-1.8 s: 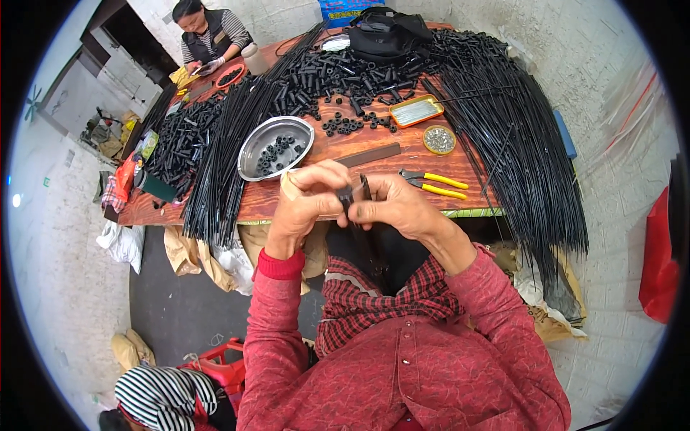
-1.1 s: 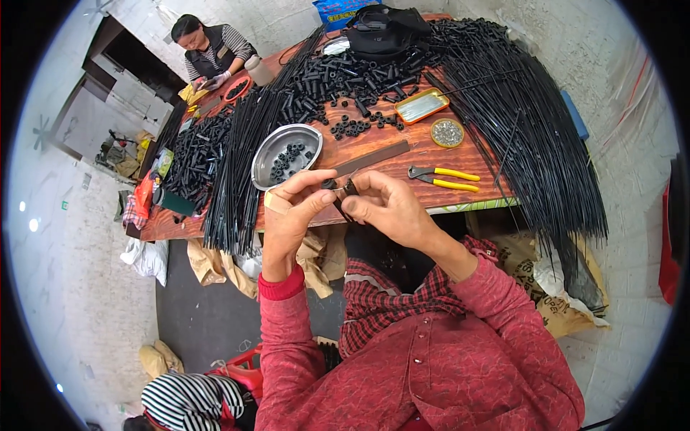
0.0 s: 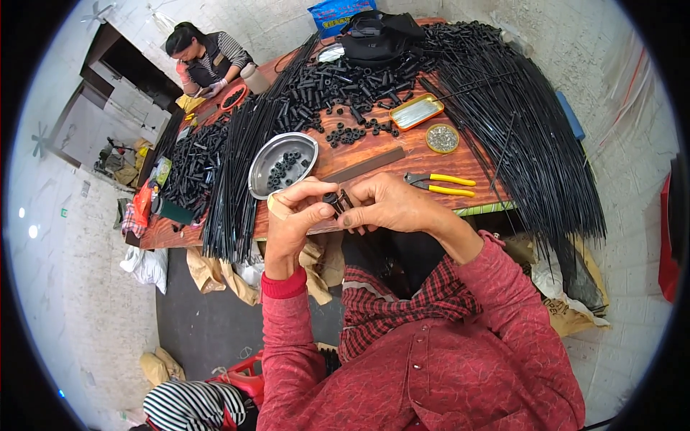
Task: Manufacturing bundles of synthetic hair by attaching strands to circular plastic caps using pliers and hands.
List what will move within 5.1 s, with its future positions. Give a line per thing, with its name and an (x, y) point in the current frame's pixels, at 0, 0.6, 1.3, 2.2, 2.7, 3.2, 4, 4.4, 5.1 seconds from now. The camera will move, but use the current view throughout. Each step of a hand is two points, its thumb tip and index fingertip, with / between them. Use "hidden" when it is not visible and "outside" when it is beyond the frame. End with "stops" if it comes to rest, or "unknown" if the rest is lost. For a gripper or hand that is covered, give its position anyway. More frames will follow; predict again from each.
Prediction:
black rod bundle with round cap: (341, 206) (334, 213) (331, 207) (330, 222) (349, 222) (356, 216) (346, 196) (357, 195) (363, 192)
left hand: (331, 207)/(331, 185) (327, 210)/(321, 184) (330, 211)/(324, 183) (327, 215)/(324, 187) (337, 208)/(340, 181) (342, 186)/(359, 164) (348, 196)/(360, 173) (368, 197)/(368, 173) (374, 196)/(372, 167)
right hand: (340, 218)/(356, 223) (343, 220)/(352, 220) (343, 218)/(358, 216) (345, 235)/(360, 219) (369, 235)/(376, 269) (374, 226)/(372, 258) (369, 200)/(369, 193) (375, 200)/(378, 189) (379, 182)/(384, 183)

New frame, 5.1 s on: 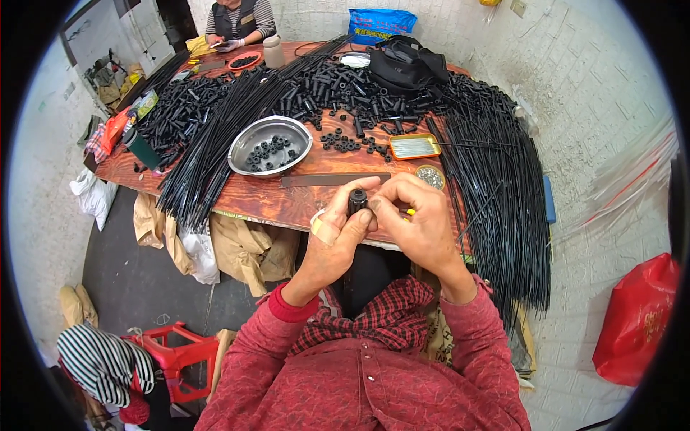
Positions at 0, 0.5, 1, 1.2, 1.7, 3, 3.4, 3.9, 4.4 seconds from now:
black rod bundle with round cap: (357, 205) (361, 194) (338, 200) (336, 199) (342, 200) (355, 211) (336, 208) (335, 214) (343, 215)
yellow-handled pliers: (411, 212) (411, 212) (407, 215) (407, 216) (403, 223) (408, 251) (397, 225) (396, 245) (405, 246)
left hand: (365, 212)/(372, 184) (368, 198)/(377, 183) (333, 202)/(357, 183) (337, 201)/(356, 196) (348, 201)/(358, 177) (358, 218)/(370, 204) (340, 214)/(359, 195) (340, 223)/(351, 201) (347, 230)/(355, 210)
right hand: (376, 201)/(380, 203) (384, 195)/(387, 209) (413, 232)/(422, 220) (414, 231)/(423, 220) (410, 236)/(407, 246) (422, 223)/(431, 276) (415, 252)/(420, 208) (423, 226)/(422, 285) (430, 232)/(436, 287)

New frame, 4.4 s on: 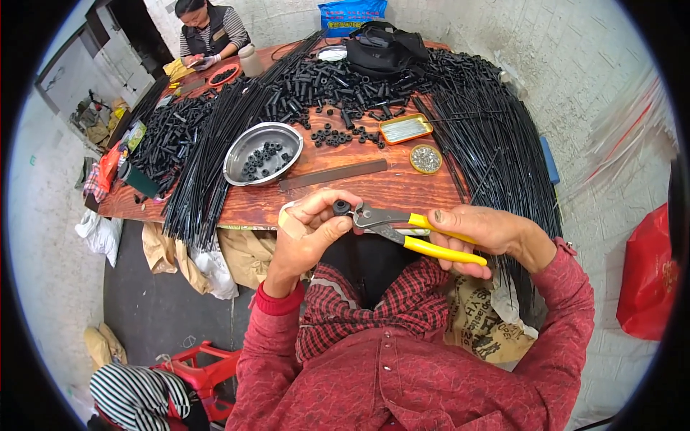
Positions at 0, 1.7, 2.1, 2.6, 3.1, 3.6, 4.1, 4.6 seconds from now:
yellow-handled pliers: (408, 231) (415, 219) (413, 218) (411, 221) (405, 222) (402, 225) (403, 223) (427, 156)
left hand: (348, 223)/(353, 202) (361, 218)/(365, 197) (357, 217)/(363, 197) (358, 221)/(363, 197) (352, 220)/(360, 197) (350, 219)/(358, 197) (351, 217)/(358, 194) (338, 209)/(344, 190)
right hand: (431, 212)/(447, 267) (430, 240)/(428, 220) (428, 237)/(415, 234) (430, 237)/(411, 233) (416, 233)/(409, 240) (405, 231)/(407, 246) (405, 228)/(409, 248) (424, 168)/(428, 165)

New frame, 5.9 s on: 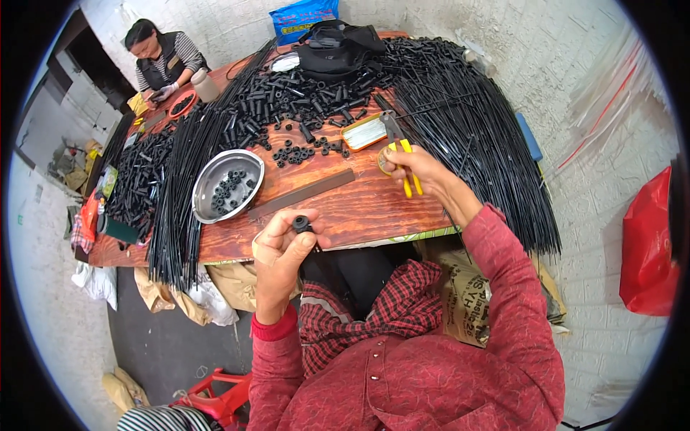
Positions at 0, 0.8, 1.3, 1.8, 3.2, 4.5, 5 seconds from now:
yellow-handled pliers: (400, 149) (344, 216) (346, 222) (356, 209) (356, 196) (348, 197) (373, 227)
left hand: (313, 234)/(312, 213) (323, 237)/(322, 227) (324, 233)/(321, 217) (315, 228)/(309, 213) (309, 222)/(322, 197) (305, 220)/(320, 197) (300, 217)/(322, 196)
right hand: (386, 154)/(389, 160) (329, 239)/(330, 234) (331, 235)/(339, 218) (333, 232)/(336, 220) (330, 210)/(324, 212) (325, 213)/(322, 214) (366, 239)/(371, 239)

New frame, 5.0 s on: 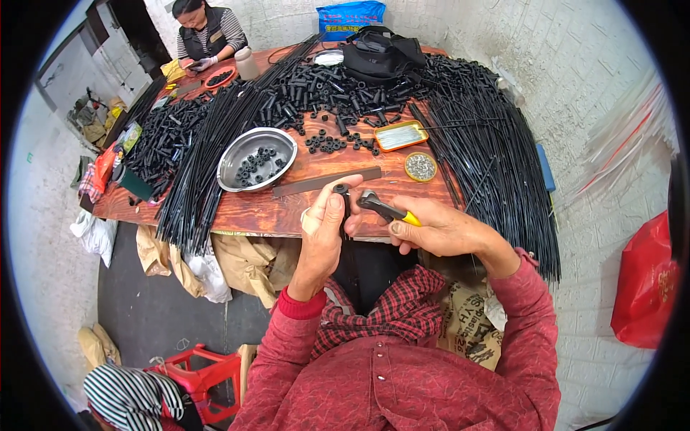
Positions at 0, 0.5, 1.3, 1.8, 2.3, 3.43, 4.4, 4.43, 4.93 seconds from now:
black rod bundle with round cap: (345, 212) (347, 206) (339, 188) (334, 206) (340, 203) (342, 200) (329, 215) (330, 215) (304, 180)
yellow-handled pliers: (399, 217) (402, 217) (384, 198) (393, 199) (388, 197) (389, 197) (392, 203) (393, 206) (407, 211)
left hand: (336, 192)/(357, 179) (345, 200)/(363, 196) (343, 190)/(351, 181) (322, 187)/(347, 178) (328, 192)/(351, 189) (332, 194)/(351, 197) (325, 214)/(343, 204) (334, 228)/(350, 219) (316, 214)/(333, 204)
right hand: (391, 226)/(394, 228) (395, 226)/(395, 230) (395, 210)/(398, 198) (386, 210)/(389, 200) (387, 210)/(400, 202) (388, 210)/(398, 201) (388, 210)/(395, 197) (393, 214)/(399, 198) (369, 256)/(368, 243)

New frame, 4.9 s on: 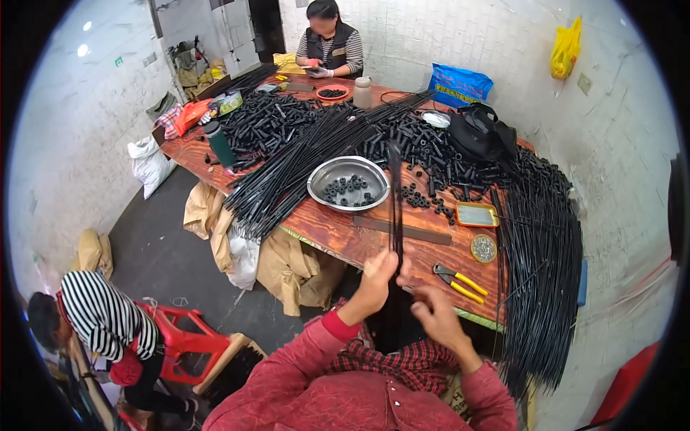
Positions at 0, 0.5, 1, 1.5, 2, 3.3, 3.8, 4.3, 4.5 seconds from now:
black rod bundle with round cap: (396, 221) (356, 190) (340, 129) (401, 164) stops
handful of loose black rods: hidden hidden hidden hidden (554, 298) (541, 287) (551, 278) (586, 246) (596, 228)
single thin black rod: (514, 283) (514, 283) (514, 283) (514, 283) (514, 283) (514, 283) (498, 306) (490, 307) (492, 308)
left hand: (394, 254)/(409, 251) (359, 225)/(365, 214) (283, 152)/(284, 143) (284, 146)/(284, 140) (413, 274)/(417, 274) (480, 327)/(484, 323) (482, 311)/(486, 310) (480, 311)/(482, 298) (482, 312)/(483, 296)
right hand: (416, 307)/(419, 295) (368, 291)/(367, 280) (414, 311)/(408, 309) (518, 314)/(514, 311) (553, 295)/(559, 295) (542, 284)/(543, 291) (547, 280)/(552, 286) (580, 251)/(575, 256) (592, 235)/(585, 239)

